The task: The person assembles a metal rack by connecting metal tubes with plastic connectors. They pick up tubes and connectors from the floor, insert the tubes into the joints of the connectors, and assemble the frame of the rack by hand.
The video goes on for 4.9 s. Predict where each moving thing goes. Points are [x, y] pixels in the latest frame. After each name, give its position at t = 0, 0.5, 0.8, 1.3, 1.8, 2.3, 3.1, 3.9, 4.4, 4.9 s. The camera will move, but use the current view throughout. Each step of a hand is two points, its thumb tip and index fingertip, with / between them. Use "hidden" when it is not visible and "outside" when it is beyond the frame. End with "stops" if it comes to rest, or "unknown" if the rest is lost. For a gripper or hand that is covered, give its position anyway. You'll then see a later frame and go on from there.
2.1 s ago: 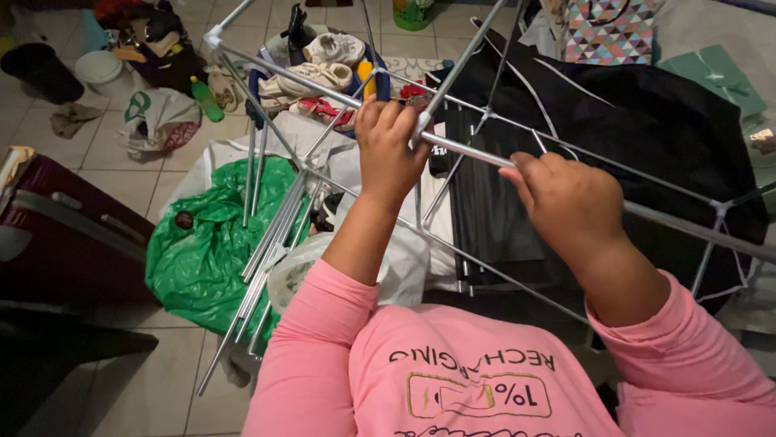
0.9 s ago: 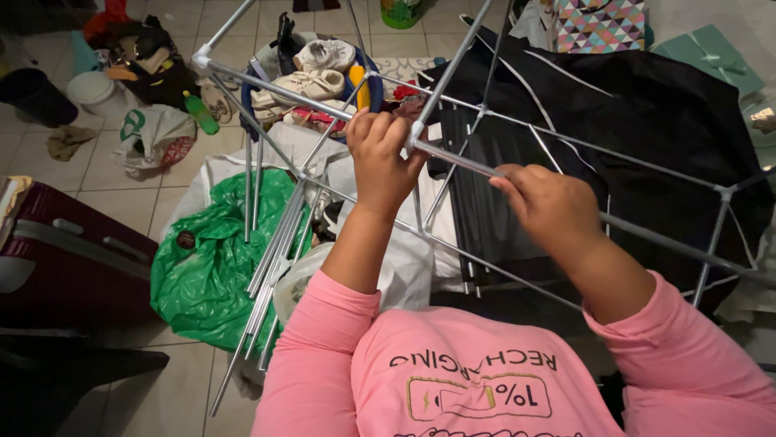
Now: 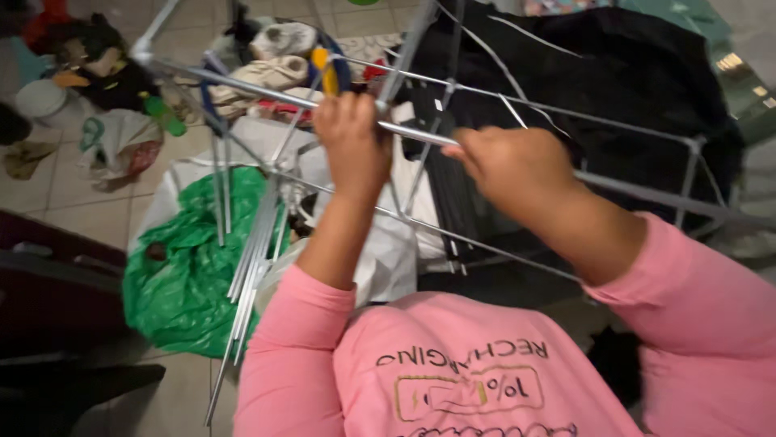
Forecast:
metal tube rack frame: [418, 140] [519, 120] [583, 125] [561, 131] [584, 139] [593, 137] [591, 138] [601, 137] stops
left hand: [386, 123]/[373, 105] [463, 163]/[468, 93] [716, 229]/outside outside outside outside outside outside outside outside
right hand: [445, 156]/[467, 151] [692, 261]/[680, 237] outside outside outside outside outside outside outside outside

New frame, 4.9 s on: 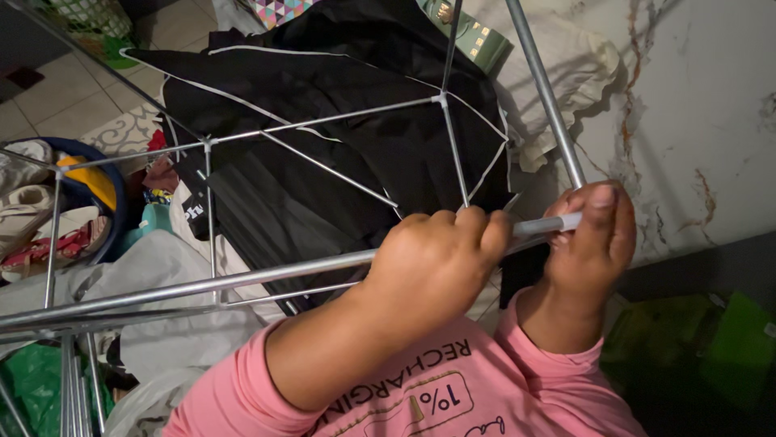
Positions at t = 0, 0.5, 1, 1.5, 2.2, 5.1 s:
metal tube rack frame: [230, 192] [233, 189] [225, 187] [205, 200] [154, 240] [188, 188]
left hand: [488, 250]/[495, 217] [495, 255]/[498, 222] [507, 227]/[507, 195] [376, 268]/[327, 273] [392, 270]/[333, 276] unknown
right hand: [614, 194]/[574, 211] [617, 200]/[574, 218] [597, 175]/[563, 193] [582, 216]/[562, 179] [577, 231]/[549, 177] [301, 277]/[288, 281]

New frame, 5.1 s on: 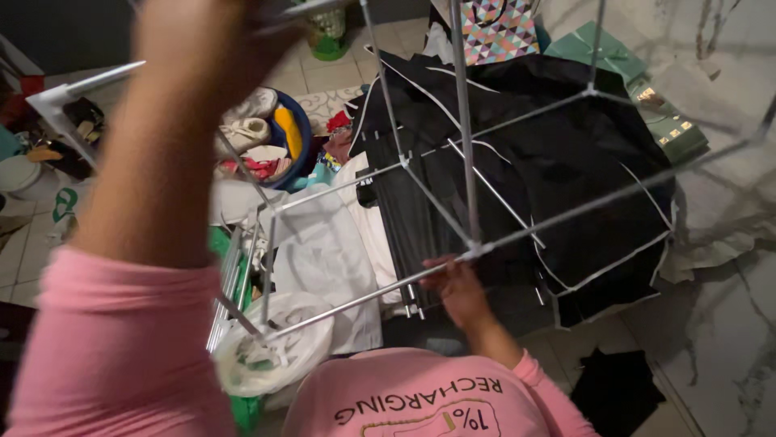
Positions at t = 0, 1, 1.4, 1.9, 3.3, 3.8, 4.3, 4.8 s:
metal tube rack frame: [406, 158] [369, 142] [371, 155] [403, 157] [405, 188] [399, 186] [394, 179] [368, 174]
right hand: [455, 262]/[440, 261] [438, 262]/[425, 243] [531, 225]/[523, 204] [715, 176]/[705, 169] unknown

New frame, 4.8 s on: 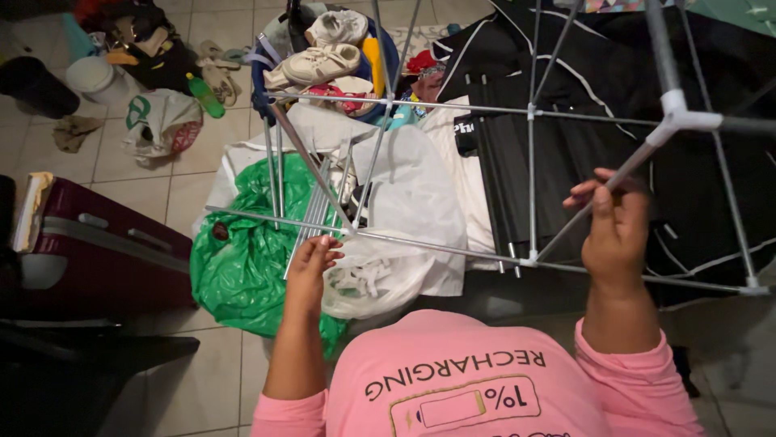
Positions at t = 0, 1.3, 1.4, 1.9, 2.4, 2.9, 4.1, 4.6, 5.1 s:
metal tube rack frame: [546, 127] [535, 147] [533, 146] [528, 140] [518, 135] [510, 144] [511, 147] [521, 146] [537, 143]
left hand: [323, 241]/[334, 241] [345, 243]/[350, 243] [350, 245]/[355, 244] [360, 246]/[364, 243] [354, 247]/[358, 246] [331, 250]/[335, 249] [323, 281]/[326, 267] [319, 280]/[314, 266] [297, 273]/[296, 259]
right hand: [600, 193]/[604, 174] [688, 230]/[657, 228] [686, 229]/[656, 226] [650, 221]/[669, 211] [583, 224]/[608, 215] [433, 262]/[438, 246] [439, 267]/[446, 258] [449, 272]/[456, 263] [443, 272]/[451, 264]

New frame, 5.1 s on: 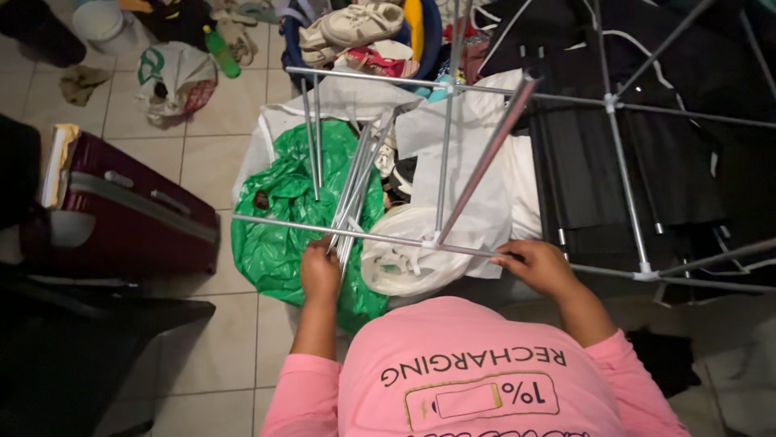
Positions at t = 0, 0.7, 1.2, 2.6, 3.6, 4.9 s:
metal tube rack frame: [612, 134] [624, 134] [627, 137] [600, 134] [643, 133] [769, 97]
left hand: [332, 252]/[331, 238] [343, 255]/[335, 248] [347, 260]/[335, 252] [267, 255]/[244, 246] [252, 244]/[248, 237] [384, 287]/[386, 279]
right hand: [493, 262]/[499, 254] [485, 268]/[493, 258] [484, 272]/[488, 260] [507, 269]/[503, 262] outside unknown

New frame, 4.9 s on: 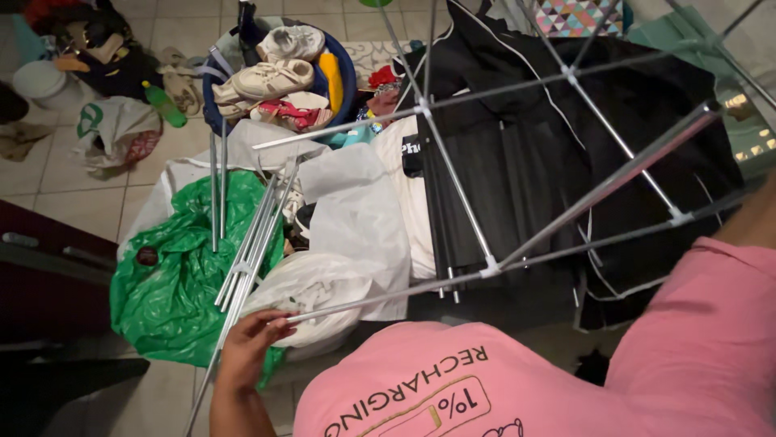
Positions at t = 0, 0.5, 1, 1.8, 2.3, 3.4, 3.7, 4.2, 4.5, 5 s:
metal tube rack frame: [576, 127] [597, 114] [585, 119] [553, 158] [451, 147] stops
single metal tube: hidden hidden hidden hidden hidden hidden [260, 222] [251, 227] [226, 217] [241, 223]
white plastic bag of connectors: [309, 297] [309, 297] [309, 297] [309, 297] [313, 296] [317, 283] stops
left hand: [279, 323]/[284, 315] [358, 327]/[362, 319] [393, 315]/[396, 308] [392, 323]/[399, 313] [330, 290]/[335, 286] [301, 293]/[295, 281] [246, 281]/[237, 271] [234, 280]/[230, 278] [221, 286]/[221, 291] [252, 282]/[241, 267]

